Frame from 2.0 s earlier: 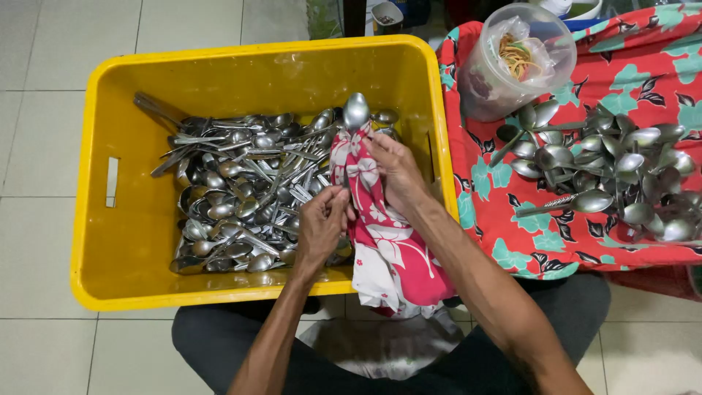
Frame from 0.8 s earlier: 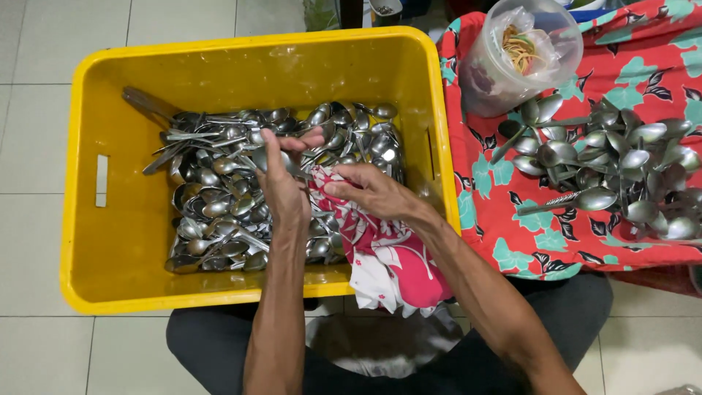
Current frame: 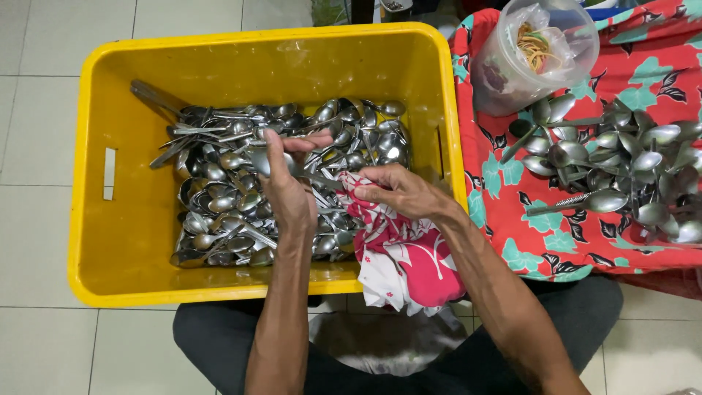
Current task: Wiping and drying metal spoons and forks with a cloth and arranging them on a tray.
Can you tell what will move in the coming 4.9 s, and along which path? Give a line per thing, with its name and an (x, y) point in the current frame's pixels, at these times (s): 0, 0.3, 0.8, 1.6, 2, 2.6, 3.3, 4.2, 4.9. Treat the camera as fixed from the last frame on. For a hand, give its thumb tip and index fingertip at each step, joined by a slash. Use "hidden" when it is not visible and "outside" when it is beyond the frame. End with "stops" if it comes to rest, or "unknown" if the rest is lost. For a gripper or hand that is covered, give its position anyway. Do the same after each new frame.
pink and white floral cloth: (400, 250) (397, 250) (401, 250) (407, 262) (399, 251) (395, 256) (395, 257) (404, 228) (477, 170)
metal spoon: (294, 172) (301, 172) (265, 144) (331, 192) (341, 187) (311, 173) hidden hidden hidden
left hand: (265, 136)/(309, 150) (281, 138)/(326, 153) (272, 142)/(295, 129) (328, 197)/(343, 197) (349, 190)/(348, 190) (290, 149)/(325, 158) (388, 101)/(396, 71) (347, 155)/(357, 156) (489, 321)/(471, 285)
right hand: (362, 190)/(359, 201) (357, 191)/(361, 203) (367, 169)/(358, 178) (340, 170)/(348, 176) (369, 154)/(365, 154) (331, 195)/(332, 208) (351, 195)/(363, 202) (407, 194)/(403, 191) (513, 63)/(549, 29)

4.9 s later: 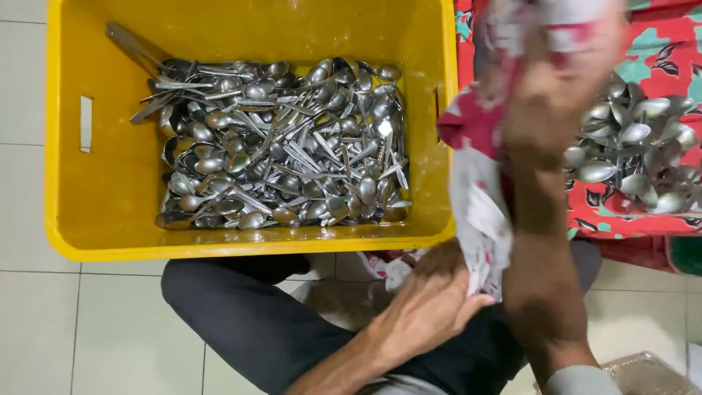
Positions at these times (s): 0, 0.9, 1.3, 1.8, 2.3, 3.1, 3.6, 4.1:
pink and white floral cloth: (486, 143) (416, 170) (419, 174) (414, 178) (422, 199) (423, 211) (420, 204) (417, 203)
metal spoon: hidden hidden hidden hidden (323, 120) (336, 133) (336, 127) (326, 123)
left hand: (485, 297)/(468, 261) (271, 165)/(275, 163) (316, 144)/(317, 146) (327, 153)/(326, 163) (307, 149)/(320, 159) (321, 158)/(332, 174) (319, 159)/(335, 173) (319, 161)/(332, 166)
right hand: (536, 24)/outside (407, 54)/(400, 55) (408, 56)/(403, 60) (408, 56)/(398, 60) (379, 86)/(379, 69) (351, 116)/(351, 116) (383, 91)/(381, 80) (389, 90)/(383, 72)

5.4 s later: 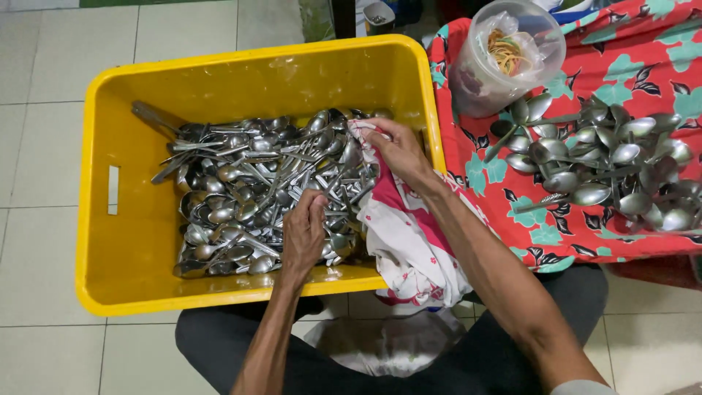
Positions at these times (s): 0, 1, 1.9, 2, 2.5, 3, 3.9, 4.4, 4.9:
pink and white floral cloth: (410, 228) (417, 244) (389, 217) (391, 219) (406, 223) (389, 262) (361, 297) (394, 324) (377, 245)
metal spoon: (339, 173) (341, 157) (355, 142) (361, 139) (403, 116) (348, 187) (314, 233) (296, 231) (328, 224)
left hand: (320, 197)/(329, 205) (320, 198)/(334, 206) (343, 208)/(365, 214) (351, 209)/(371, 216) (444, 309)/(437, 279) (311, 238)/(306, 176) (318, 216)/(358, 217) (296, 216)/(315, 196) (325, 220)/(338, 253)
right hand: (364, 137)/(357, 126) (341, 162)/(330, 154) (400, 147)/(374, 138) (377, 160)/(369, 145) (406, 131)/(390, 131) (363, 211)/(352, 213) (344, 271)/(341, 286) (418, 317)/(404, 256) (351, 154)/(343, 143)

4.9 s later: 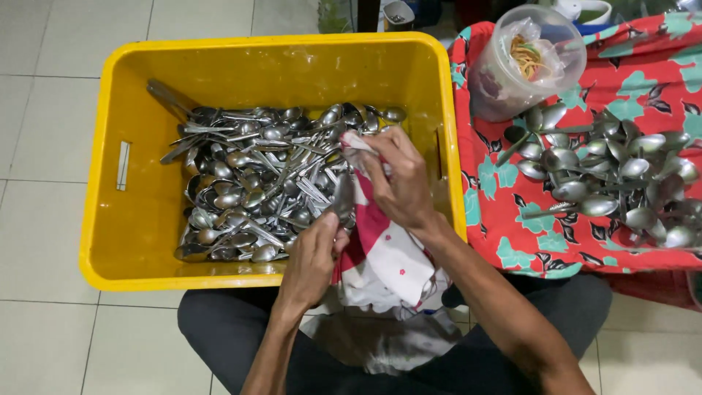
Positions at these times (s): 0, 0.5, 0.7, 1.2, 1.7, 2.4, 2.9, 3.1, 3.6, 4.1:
pink and white floral cloth: (384, 244) (377, 253) (378, 268) (358, 277) (382, 276) (369, 271) (375, 271) (375, 280) (396, 242) (384, 253)
metal spoon: (336, 219) (339, 202) (337, 219) (300, 205) (362, 156) hidden hidden hidden hidden hidden
metal spoon: hidden hidden hidden hidden hidden hidden hidden (317, 152) (341, 158) (347, 167)
left hand: (333, 216)/(343, 249) (331, 200)/(339, 184) (308, 189)/(329, 175) (272, 181)/(287, 173) (299, 123)/(300, 108) (328, 185)/(347, 180) (313, 181)/(309, 179) (316, 169)/(316, 177) (323, 192)/(334, 193) (321, 191)/(332, 205)
right hand: (364, 151)/(357, 139) (343, 175)/(338, 169) (329, 184)/(325, 177) (309, 238)/(307, 230) (303, 284)/(300, 266) (297, 278)/(297, 262) (299, 279)/(305, 271) (303, 272)/(304, 265) (399, 132)/(398, 120) (345, 166)/(348, 167)

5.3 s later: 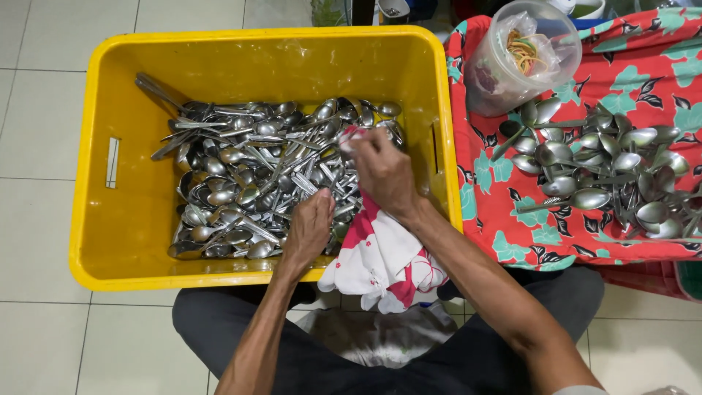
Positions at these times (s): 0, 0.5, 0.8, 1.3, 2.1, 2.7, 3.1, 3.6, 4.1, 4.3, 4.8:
pink and white floral cloth: (382, 246) (381, 241) (382, 230) (380, 247) (381, 229) (381, 236) (382, 240) (360, 261) (356, 261) (366, 263) (374, 250)
metal spoon: (343, 176) (341, 169) (345, 176) (342, 175) (323, 143) (372, 145) (365, 147) (313, 163) (288, 164) (332, 111) (353, 105)
left hand: (321, 195)/(331, 219) (324, 194)/(333, 218) (325, 195)/(337, 219) (321, 193)/(333, 214) (306, 190)/(327, 203) (354, 201)/(353, 203) (379, 216)/(363, 230) (293, 127)/(321, 139) (249, 115)/(285, 117) (306, 164)/(332, 156) (344, 206)/(338, 193)
right hand: (355, 151)/(354, 149) (367, 139)/(364, 140) (370, 137)/(369, 127) (361, 142)/(355, 136) (390, 145)/(387, 148) (372, 144)/(365, 143) (368, 145)/(362, 156) (328, 188)/(328, 197) (322, 199)/(310, 202) (342, 166)/(335, 169) (358, 155)/(351, 168)

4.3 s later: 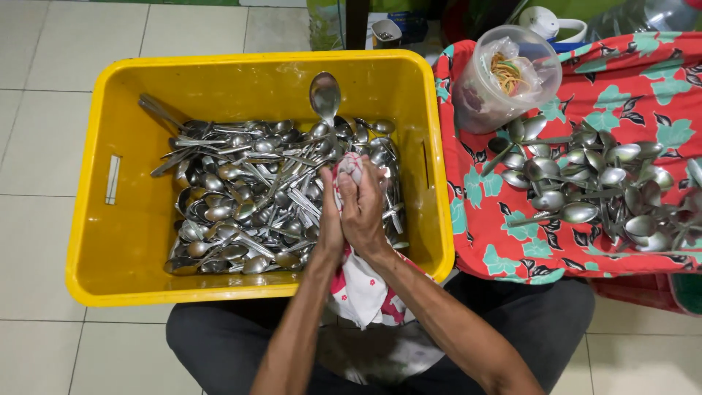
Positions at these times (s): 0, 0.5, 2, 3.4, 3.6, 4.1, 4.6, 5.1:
pink and white floral cloth: (365, 272) (373, 259) (379, 268) (379, 247) (377, 248) (380, 249) (379, 258) (372, 258)
metal spoon: (331, 126) (350, 120) (326, 187) (331, 199) (327, 196) (326, 194) (339, 183) (334, 212)
left hand: (306, 177)/(332, 169) (343, 217)/(337, 204) (324, 206)/(338, 208) (328, 207)/(344, 210) (326, 208)/(343, 207) (325, 207)/(338, 199) (339, 211)/(333, 190) (304, 156)/(330, 150)
right hand: (340, 178)/(334, 181) (355, 167)/(349, 180) (333, 188)/(325, 183) (375, 149)/(370, 141) (378, 149)/(372, 141) (374, 152)/(369, 144) (342, 169)/(340, 155) (346, 169)/(338, 165)

